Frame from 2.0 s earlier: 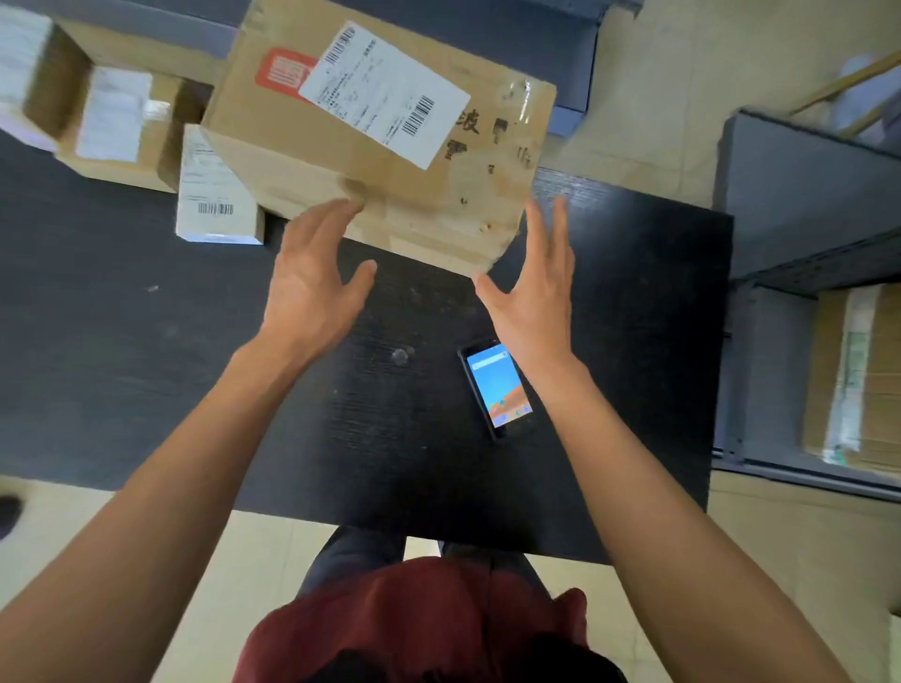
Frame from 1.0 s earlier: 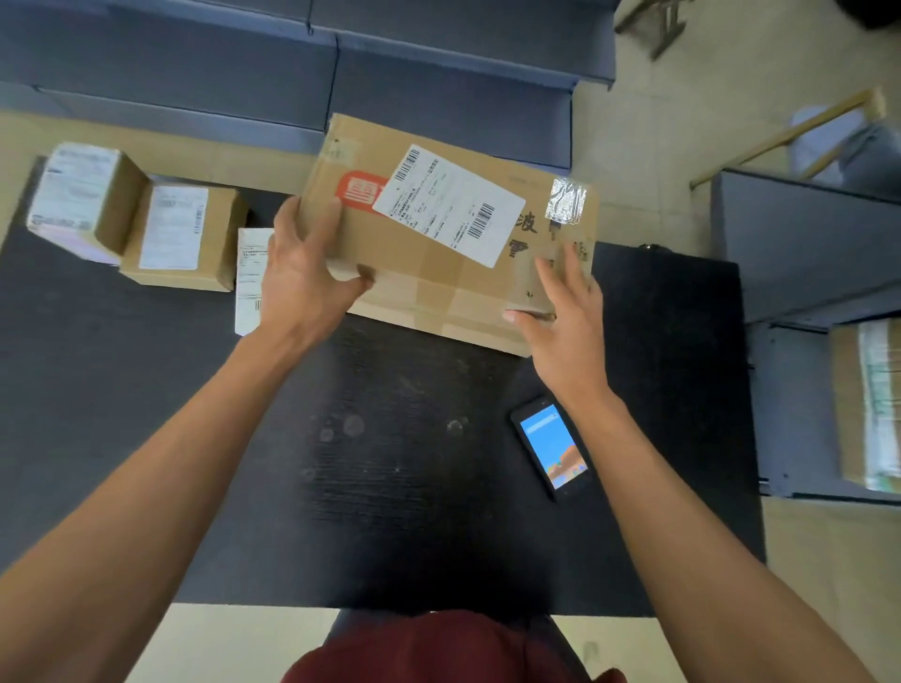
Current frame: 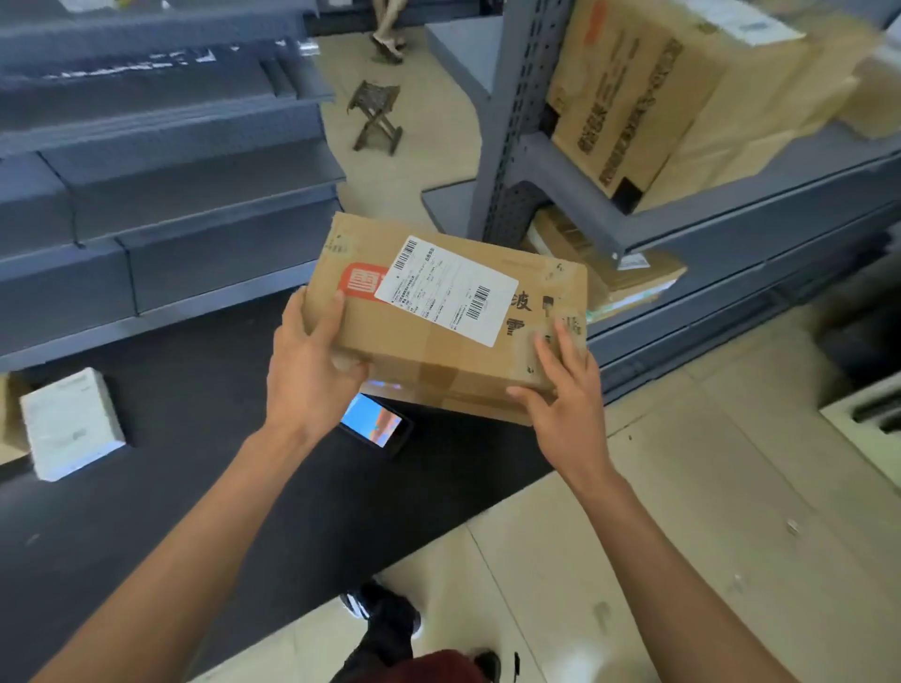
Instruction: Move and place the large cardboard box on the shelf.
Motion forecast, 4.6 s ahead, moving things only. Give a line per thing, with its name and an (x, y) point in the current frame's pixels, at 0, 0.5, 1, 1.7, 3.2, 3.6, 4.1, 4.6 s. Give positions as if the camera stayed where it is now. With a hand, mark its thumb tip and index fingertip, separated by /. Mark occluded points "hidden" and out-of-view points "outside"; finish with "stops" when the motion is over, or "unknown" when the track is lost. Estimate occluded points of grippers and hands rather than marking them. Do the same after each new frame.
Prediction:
large cardboard box with red sticker: (448, 317) (701, 416) (846, 387) outside (830, 252) (790, 235) (755, 235) (726, 227)
left hand: (364, 356)/(332, 281) (595, 435)/(595, 355) (737, 385)/(751, 311) (846, 343)/(858, 284) (817, 254)/(802, 215) (817, 250)/(798, 217) (787, 252)/(772, 223) (761, 237)/(751, 208)
right hand: (512, 386)/(541, 328) (760, 521)/(809, 469) (891, 493)/outside outside outside (896, 235)/(891, 209) (850, 233)/(847, 209) (810, 222)/(815, 199)

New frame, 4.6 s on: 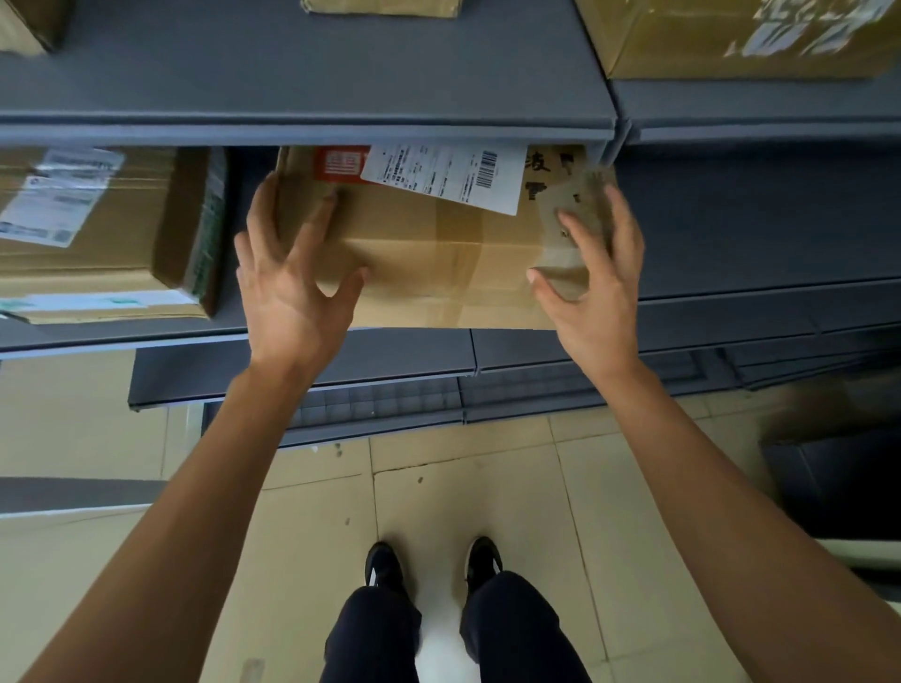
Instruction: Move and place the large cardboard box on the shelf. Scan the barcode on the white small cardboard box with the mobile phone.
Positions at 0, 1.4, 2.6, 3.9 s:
large cardboard box with red sticker: (439, 232) (438, 134) (420, 178) (420, 178)
left hand: (362, 267)/(328, 193) (376, 186)/(345, 118) (415, 263)/(382, 193) outside
right hand: (530, 269)/(561, 223) (505, 179)/(550, 120) (465, 271)/(489, 204) outside

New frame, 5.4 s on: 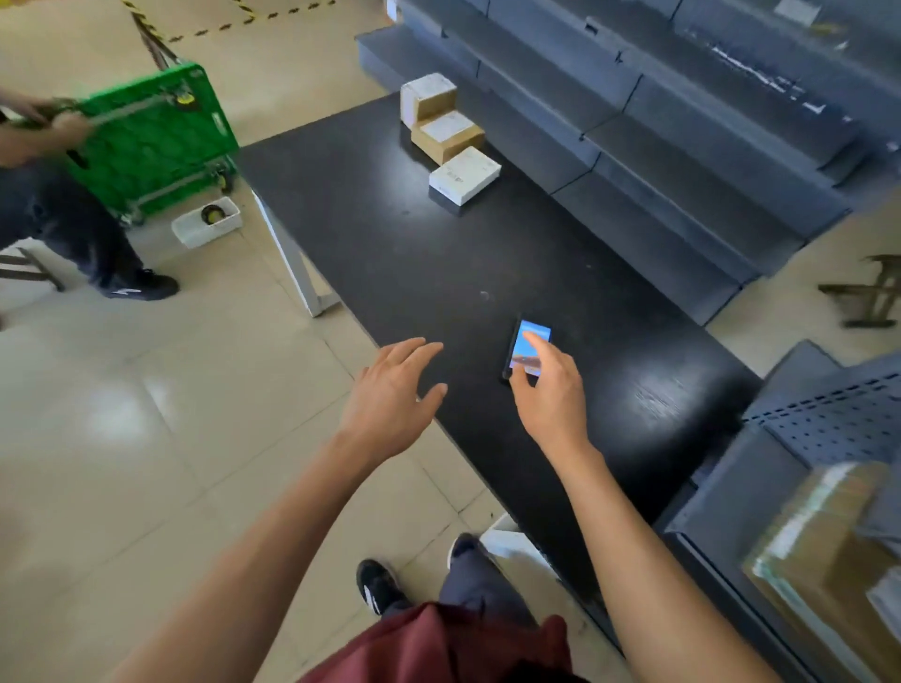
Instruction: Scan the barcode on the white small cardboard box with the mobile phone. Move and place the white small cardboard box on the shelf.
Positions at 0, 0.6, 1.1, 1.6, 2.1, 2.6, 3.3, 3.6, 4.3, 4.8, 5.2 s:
black mobile phone: (528, 348) (528, 348) (527, 343) (523, 310) (488, 216) (439, 196) (437, 206) (442, 225) (438, 232) (438, 240) (438, 240)
left hand: (441, 379)/(435, 339) (497, 314)/(501, 291) (511, 293)/(519, 278) (479, 246)/(494, 240) (442, 186)/(455, 181) (409, 163)/(419, 158) (399, 164)/(407, 160) (402, 169)/(410, 167) (415, 169)/(422, 163) (434, 165)/(446, 161) (433, 164)/(441, 162)
right hand: (518, 369)/(525, 339) (519, 351)/(574, 336) (496, 356)/(554, 351) (494, 320)/(551, 313) (461, 213)/(507, 227) (415, 198)/(451, 203) (416, 207)/(449, 213) (424, 232)/(470, 226) (424, 223)/(460, 228) (458, 183)/(482, 194) (460, 182)/(471, 185)

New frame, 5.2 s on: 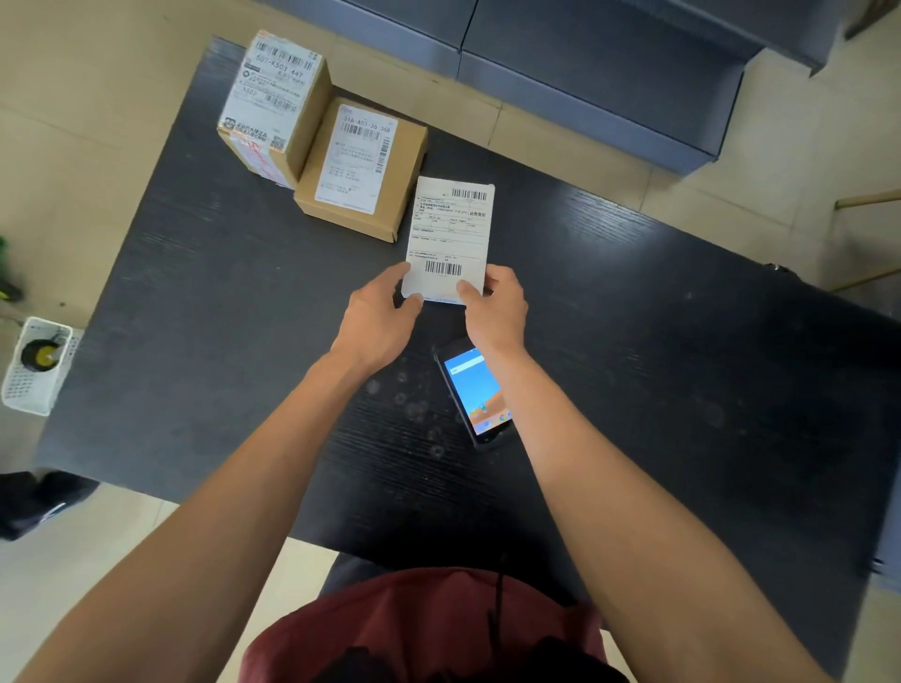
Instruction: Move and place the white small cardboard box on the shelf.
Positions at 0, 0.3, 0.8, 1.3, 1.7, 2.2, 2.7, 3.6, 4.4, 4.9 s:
small white box with barcode label: (449, 239) (479, 237) (627, 289) outside outside outside outside outside outside outside
left hand: (414, 294)/(411, 263) (437, 307)/(434, 266) (540, 350)/(557, 307) (797, 580)/(837, 547) outside outside outside outside outside outside
right hand: (464, 284)/(478, 271) (496, 291)/(508, 273) (639, 361)/(661, 339) outside outside outside outside outside outside outside

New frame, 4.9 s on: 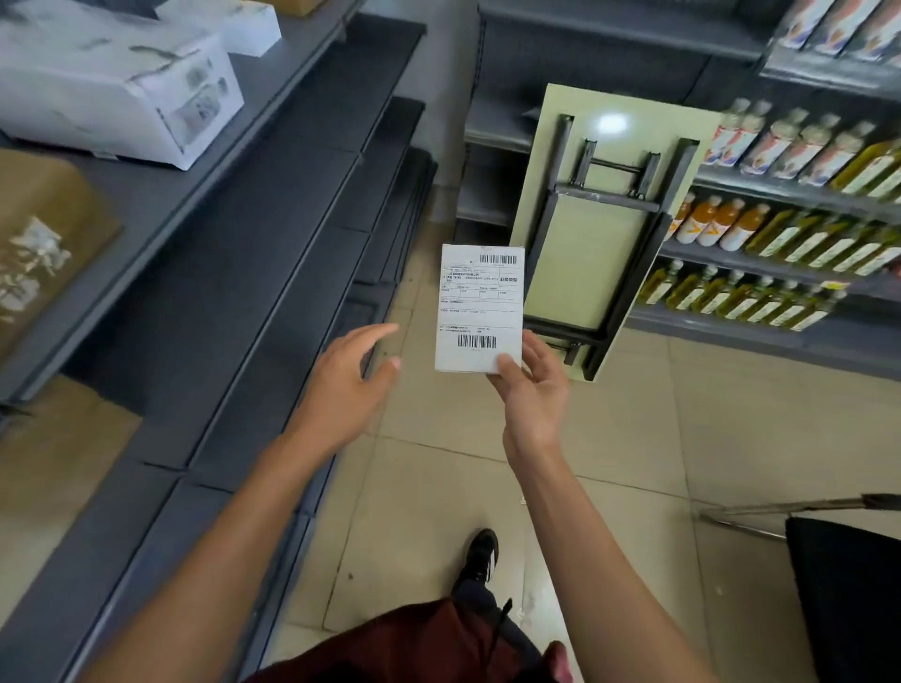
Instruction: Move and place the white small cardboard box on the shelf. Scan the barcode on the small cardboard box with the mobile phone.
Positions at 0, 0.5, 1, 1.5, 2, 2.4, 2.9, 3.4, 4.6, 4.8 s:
small white box with barcode label: (480, 308) (430, 255) (342, 230) (249, 277) (217, 291) (196, 293) (180, 297) (183, 297) (192, 303) (192, 303)
left hand: (396, 358)/(399, 321) (380, 315)/(373, 293) (317, 265)/(305, 252) (247, 317)/(226, 310) (228, 326)/(204, 324) (219, 332)/(193, 327) (208, 333)/(185, 330) (220, 329)/(198, 327) (237, 611)/(186, 652) outside
right hand: (501, 360)/(515, 332) (461, 290)/(463, 264) (379, 250)/(374, 234) (290, 284)/(281, 271) (252, 293)/(244, 282) (226, 295)/(224, 283) (209, 293)/(206, 291) (220, 294)/(211, 287) (155, 549)/(132, 569) outside

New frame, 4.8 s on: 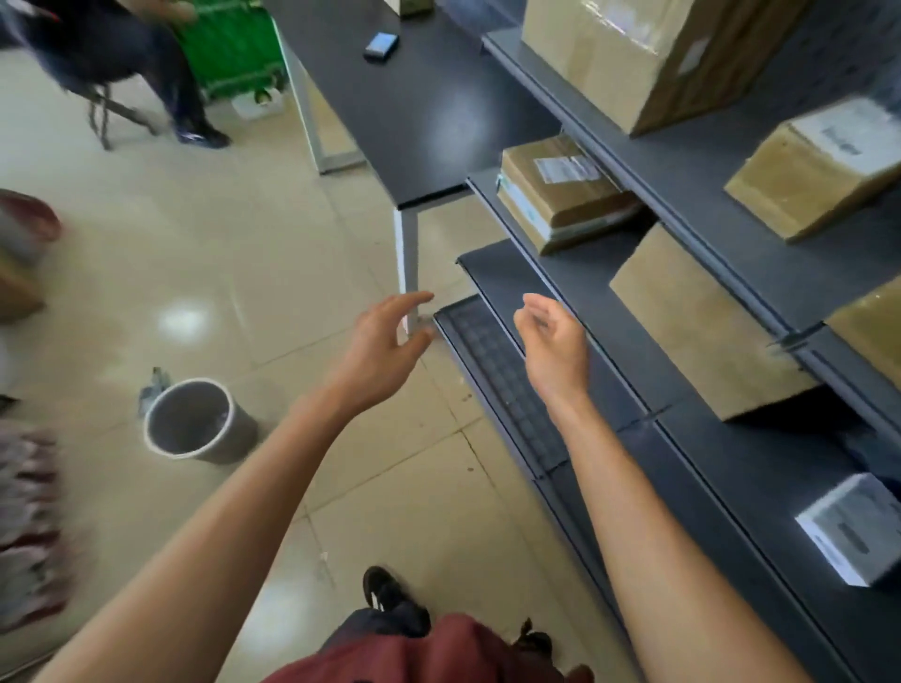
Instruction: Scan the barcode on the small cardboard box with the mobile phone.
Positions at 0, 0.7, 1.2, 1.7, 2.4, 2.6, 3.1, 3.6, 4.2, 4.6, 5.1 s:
left hand: (430, 327)/(431, 296) (280, 206)/(274, 176) (326, 105)/(318, 82) (294, 67)/(287, 49) outside outside outside outside outside outside outside
right hand: (523, 314)/(522, 296) (360, 176)/(359, 154) (397, 84)/(393, 68) (357, 49)/(358, 36) outside outside outside outside (376, 2)/(386, 5) (373, 39)/(402, 48) (368, 39)/(400, 44)

